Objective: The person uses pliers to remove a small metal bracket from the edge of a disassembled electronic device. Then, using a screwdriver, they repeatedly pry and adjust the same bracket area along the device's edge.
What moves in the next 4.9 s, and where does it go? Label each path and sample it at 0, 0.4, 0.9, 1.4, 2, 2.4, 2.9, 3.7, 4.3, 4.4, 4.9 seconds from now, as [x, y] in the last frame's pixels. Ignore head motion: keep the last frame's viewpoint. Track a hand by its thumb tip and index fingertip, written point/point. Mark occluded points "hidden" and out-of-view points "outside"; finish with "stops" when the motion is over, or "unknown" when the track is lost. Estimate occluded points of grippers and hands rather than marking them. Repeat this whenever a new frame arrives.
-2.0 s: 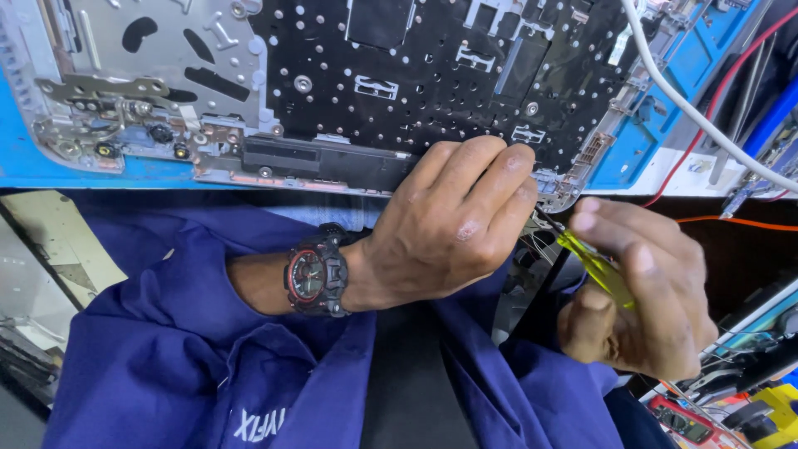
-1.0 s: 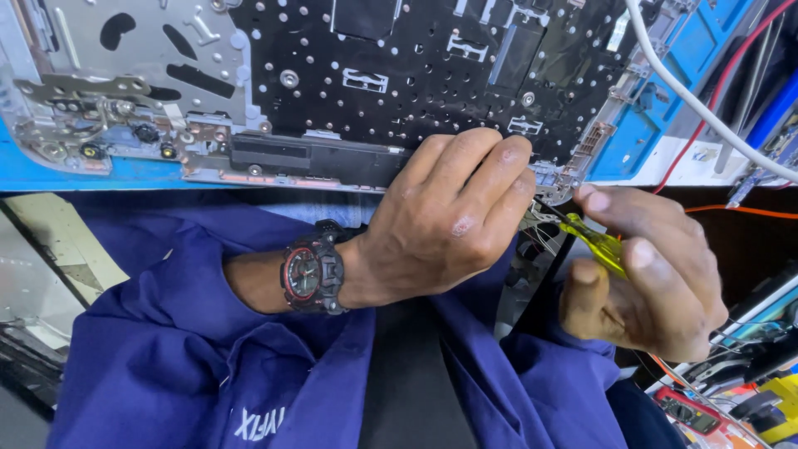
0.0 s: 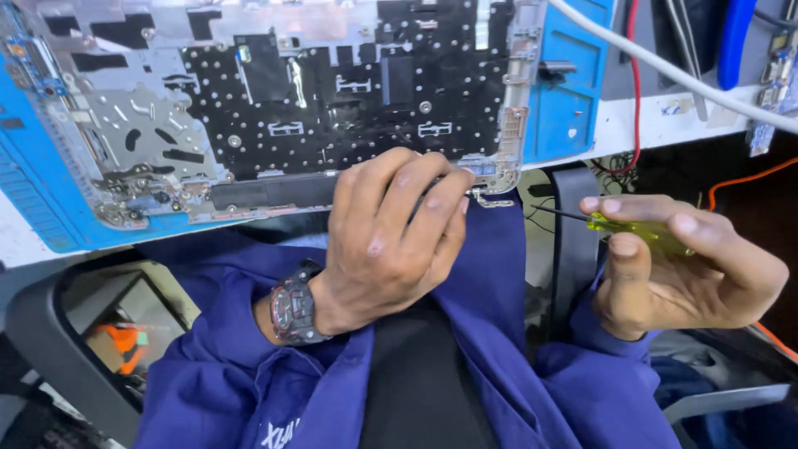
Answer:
yellow-handled screwdriver: [616, 227] [636, 247] [614, 250] [609, 246] [588, 255] [582, 251] [579, 245] [561, 225] [544, 226] [541, 225] [538, 217]
left hand: [459, 187]/[464, 176] [413, 114]/[438, 92] [404, 103]/[425, 117] [508, 205]/[523, 202] [510, 200]/[515, 198] [511, 206]/[514, 194] [498, 198]/[500, 194] [504, 223]/[492, 187] [499, 219]/[486, 183] [499, 215]/[483, 183] [458, 180]/[466, 184]
right hand: [625, 232]/[693, 224] [635, 250]/[705, 241] [617, 253]/[680, 244] [615, 246]/[671, 234] [580, 257]/[581, 233] [576, 255]/[575, 227] [599, 274]/[608, 265] [563, 226]/[605, 229] [539, 226]/[581, 226] [535, 225]/[574, 223] [549, 222]/[583, 201]

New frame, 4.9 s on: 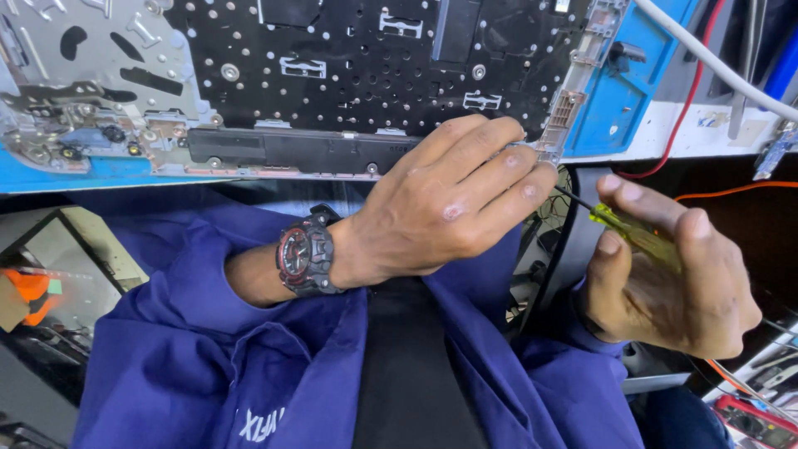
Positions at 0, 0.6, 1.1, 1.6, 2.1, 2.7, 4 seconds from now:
yellow-handled screwdriver: [618, 227] [603, 220] [612, 217] [606, 234] [603, 220] [608, 216] [587, 220]
left hand: [540, 166]/[542, 172] [536, 153]/[543, 165] [538, 153]/[542, 163] [536, 153]/[540, 165] [534, 155]/[542, 163] [544, 157]/[551, 158] [504, 158]/[531, 135]
right hand: [622, 233]/[697, 222] [575, 220]/[654, 231] [610, 233]/[688, 215] [591, 255]/[728, 271] [576, 236]/[661, 238] [614, 236]/[665, 223] [577, 219]/[625, 225]

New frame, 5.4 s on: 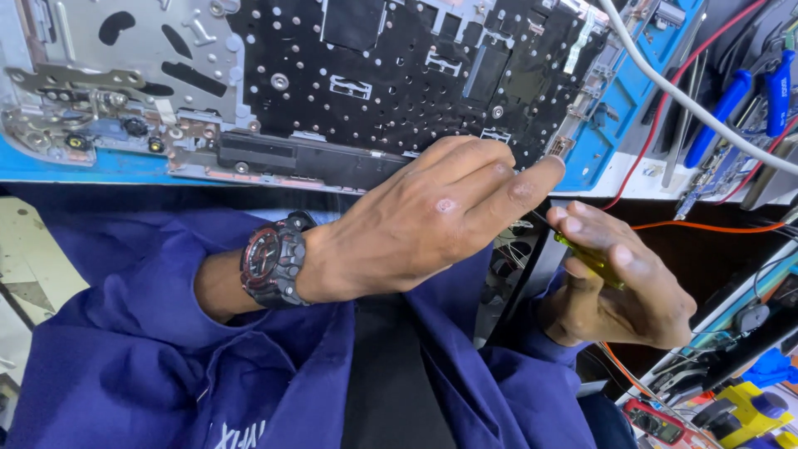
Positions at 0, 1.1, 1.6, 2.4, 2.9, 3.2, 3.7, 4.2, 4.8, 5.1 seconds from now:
yellow-handled screwdriver: [580, 252] [548, 253] [547, 262] [548, 258] [560, 262] [602, 259] [598, 252] stops
right hand: [584, 266]/[622, 253] [521, 272]/[573, 266] [514, 262]/[587, 267] [559, 317]/[581, 260] [562, 290]/[596, 263] [633, 293]/[662, 281] [616, 271]/[664, 277] [610, 279]/[643, 263] [629, 273]/[640, 260] [594, 276]/[640, 259]

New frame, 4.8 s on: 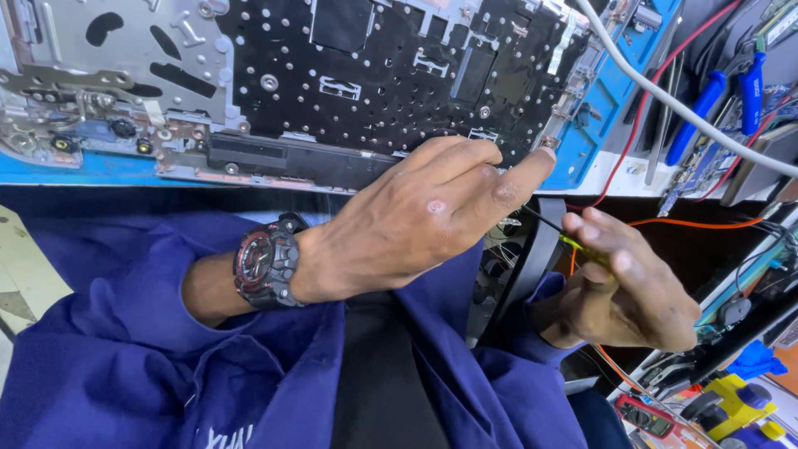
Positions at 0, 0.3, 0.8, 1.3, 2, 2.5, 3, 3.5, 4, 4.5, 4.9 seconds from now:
yellow-handled screwdriver: [579, 247] [575, 247] [570, 247] [556, 261] [554, 284] [558, 263] [553, 248] [550, 258] [559, 255] [557, 269] [535, 257]
left hand: [495, 175]/[550, 159] [488, 176]/[550, 160] [493, 179]/[551, 162] [493, 177]/[546, 164] [488, 176]/[543, 168] [491, 177]/[544, 169] [488, 174]/[543, 170] [488, 177]/[545, 166] [488, 180]/[544, 168] [488, 188]/[542, 170] [473, 193]/[537, 176]
right hand: [611, 268]/[621, 256] [577, 273]/[621, 254] [577, 258]/[622, 257] [543, 267]/[597, 270] [543, 272]/[593, 276] [558, 271]/[616, 299] [535, 266]/[598, 260] [553, 273]/[587, 264] [568, 270]/[596, 254] [574, 294]/[608, 280] [536, 272]/[579, 257]

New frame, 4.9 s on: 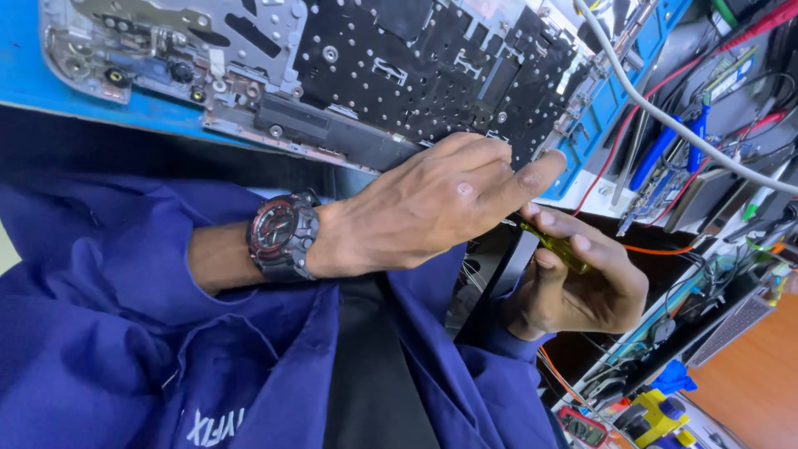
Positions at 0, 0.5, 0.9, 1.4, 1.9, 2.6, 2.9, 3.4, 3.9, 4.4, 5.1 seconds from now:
yellow-handled screwdriver: [549, 243] [540, 244] [538, 251] [539, 240] [540, 240] [572, 258] [568, 249] stops
right hand: [550, 255]/[586, 245] [520, 249]/[598, 263] [542, 263]/[552, 243] [529, 259]/[569, 246] [545, 249]/[568, 245] [588, 279]/[617, 281] [587, 268]/[616, 267] [575, 276]/[598, 255] [558, 256]/[608, 247] [573, 259]/[606, 250] [583, 267]/[610, 254]

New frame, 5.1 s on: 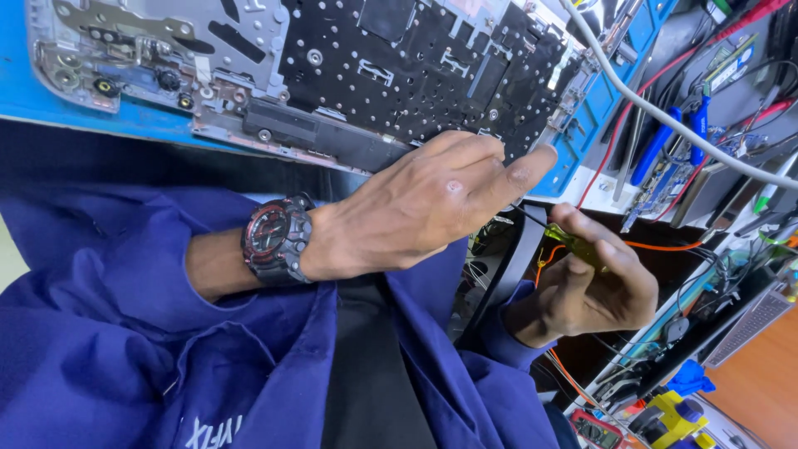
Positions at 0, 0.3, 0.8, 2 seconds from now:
right hand: [581, 260]/[608, 246] [570, 240]/[622, 244] [572, 244]/[612, 245] [568, 254]/[606, 253]

